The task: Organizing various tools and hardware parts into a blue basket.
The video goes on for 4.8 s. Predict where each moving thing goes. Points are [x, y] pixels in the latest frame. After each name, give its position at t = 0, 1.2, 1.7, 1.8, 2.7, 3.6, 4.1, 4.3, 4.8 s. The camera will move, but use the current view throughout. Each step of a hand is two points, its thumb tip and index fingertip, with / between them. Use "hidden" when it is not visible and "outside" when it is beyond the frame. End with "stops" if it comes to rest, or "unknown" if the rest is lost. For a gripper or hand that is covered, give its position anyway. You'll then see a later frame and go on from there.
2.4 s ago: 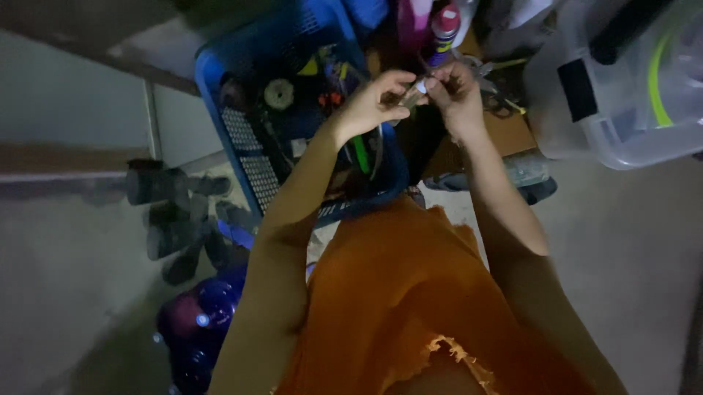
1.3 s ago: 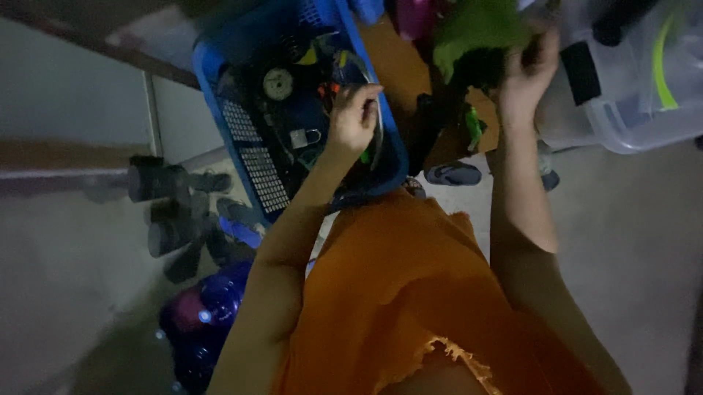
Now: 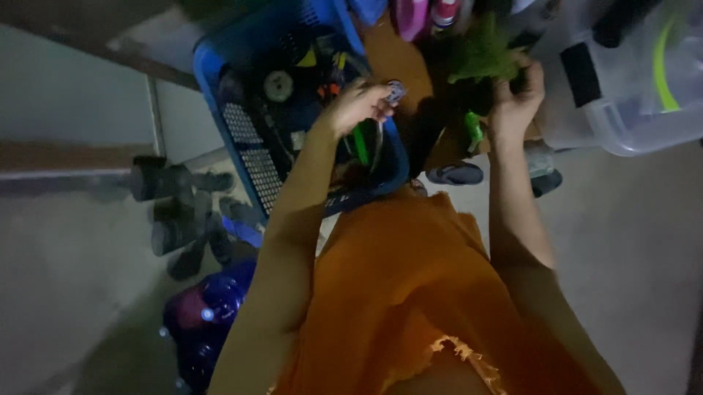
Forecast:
green cloth: [481, 55] [520, 68] [442, 94] [445, 93] [490, 75] [405, 115] [385, 97] [386, 95] [392, 97]
wooden-handled brush: hidden [458, 117] [348, 75] [356, 110] [298, 171] hidden hidden hidden hidden
green and black tool: [473, 129] [473, 129] [473, 129] [473, 129] [473, 129] [463, 123] [456, 118] [469, 124] [635, 113]
left hand: [387, 88]/[398, 98] [446, 134]/[443, 89] [346, 99]/[307, 62] [346, 112]/[312, 81] [292, 176]/[280, 167] [403, 146]/[400, 138] [407, 147]/[407, 132] stops
right hand: [502, 71]/[506, 62] [540, 97]/[552, 84] [449, 97]/[440, 79] [459, 88]/[454, 67] [509, 84]/[522, 57] [458, 137]/[467, 125] [460, 114]/[458, 105] [481, 118]/[472, 108] [633, 118]/[645, 105]

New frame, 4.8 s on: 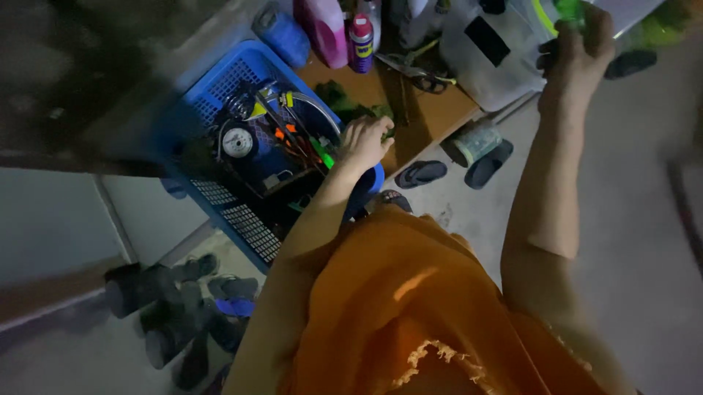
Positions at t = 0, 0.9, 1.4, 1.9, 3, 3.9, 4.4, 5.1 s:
green cloth: [354, 108] [322, 120] [322, 120] [322, 120] [384, 98] [342, 96] [336, 93] [328, 98]
green and black tool: [565, 22] [643, 24] [633, 30] hidden hidden hidden hidden hidden
yellow pencil: [404, 101] [404, 101] [404, 101] [404, 101] [404, 101] [415, 64] [388, 115] [340, 92]
left hand: [392, 139]/[388, 126] [564, 30]/[575, 13] [616, 19]/outside [613, 22]/[626, 6] [401, 61]/[403, 48] [376, 116]/[375, 106] [378, 116]/[377, 106] [355, 118]/[353, 113]
right hand: [566, 25]/[570, 11] outside [654, 11]/[638, 10] outside [474, 69]/[459, 66] [425, 105]/[429, 106] [416, 133]/[415, 121] [359, 128]/[357, 121]

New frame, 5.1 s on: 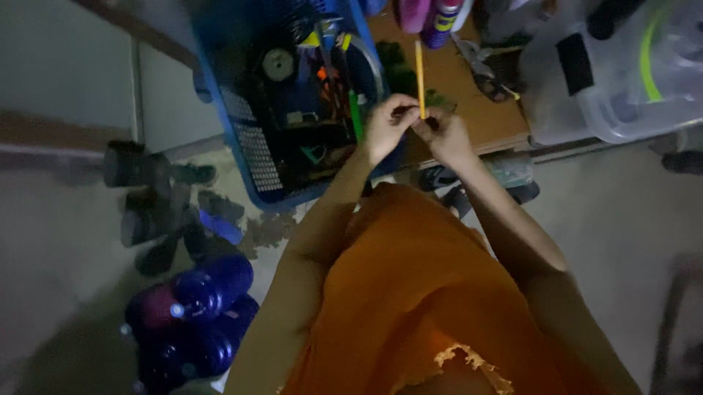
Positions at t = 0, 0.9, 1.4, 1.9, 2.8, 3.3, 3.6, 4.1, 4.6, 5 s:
green cloth: [404, 79] [406, 76] [411, 71] [415, 50] [526, 79] [447, 115] [447, 115] [447, 115] [447, 115] [437, 103]
yellow pencil: [420, 79] [348, 69] hidden hidden hidden hidden hidden hidden hidden hidden
black-handled scissors: [480, 71] [480, 71] [480, 71] [480, 71] [480, 71] [481, 52] [485, 71] [452, 78] [400, 85] [347, 84]
left hand: [419, 111]/[419, 105] [372, 106]/[360, 86] [421, 116]/[413, 90] [414, 112]/[411, 76] [421, 115]/[416, 73] [417, 112]/[415, 74] [418, 112]/[414, 76] [443, 103]/[435, 90] [402, 111]/[393, 89] [346, 109]/[340, 91]
right hand: [416, 122]/[417, 115] [410, 102]/[404, 82] [418, 101]/[410, 86] [403, 73]/[408, 49] [499, 117]/[506, 103] [483, 80]/[491, 60] [494, 92]/[507, 72] [462, 78]/[457, 84] [415, 100]/[409, 96] [443, 132]/[435, 100]

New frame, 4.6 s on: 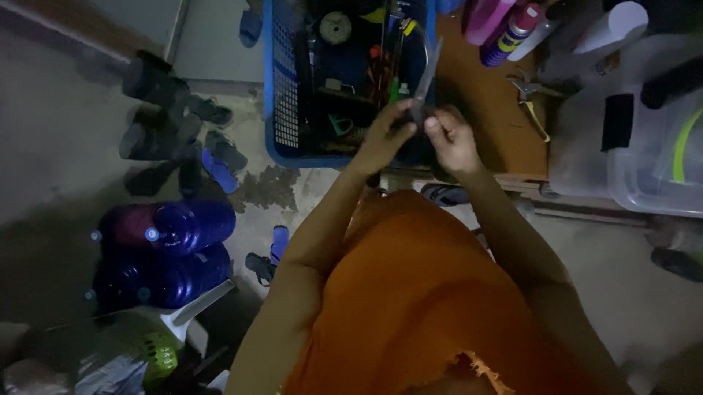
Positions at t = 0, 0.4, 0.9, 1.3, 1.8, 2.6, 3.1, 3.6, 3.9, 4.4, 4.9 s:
green cloth: [439, 137] [448, 129] [475, 116] [531, 134] [499, 148] [499, 148] [499, 148] [484, 132] [480, 138] [518, 91] [529, 136]
black-handled scissors: [420, 101] [370, 82] [453, 123] [430, 149] [335, 84] hidden hidden hidden hidden hidden hidden
yellow-handled pruning shears: [532, 101] [532, 101] [532, 101] [532, 101] [527, 102] [476, 70] [423, 81] [328, 66] [352, 77] stops
left hand: [414, 126]/[412, 103] [362, 107]/[361, 88] [430, 142]/[434, 127] [418, 159]/[421, 150] [337, 96]/[337, 91] [419, 104]/[419, 77] [391, 113]/[395, 96] [305, 89]/[307, 84] [328, 87]/[328, 91] [420, 117]/[418, 81] [453, 146]/[461, 117]
right hand: [429, 120]/[425, 114] [447, 159]/[448, 127] [485, 127]/[462, 130] [507, 129]/[517, 121] [529, 125]/[534, 121] [503, 101]/[497, 89] [444, 112]/[434, 100] [458, 122]/[477, 100] [468, 149]/[477, 128] [492, 109]/[507, 86] [504, 174]/[503, 152]

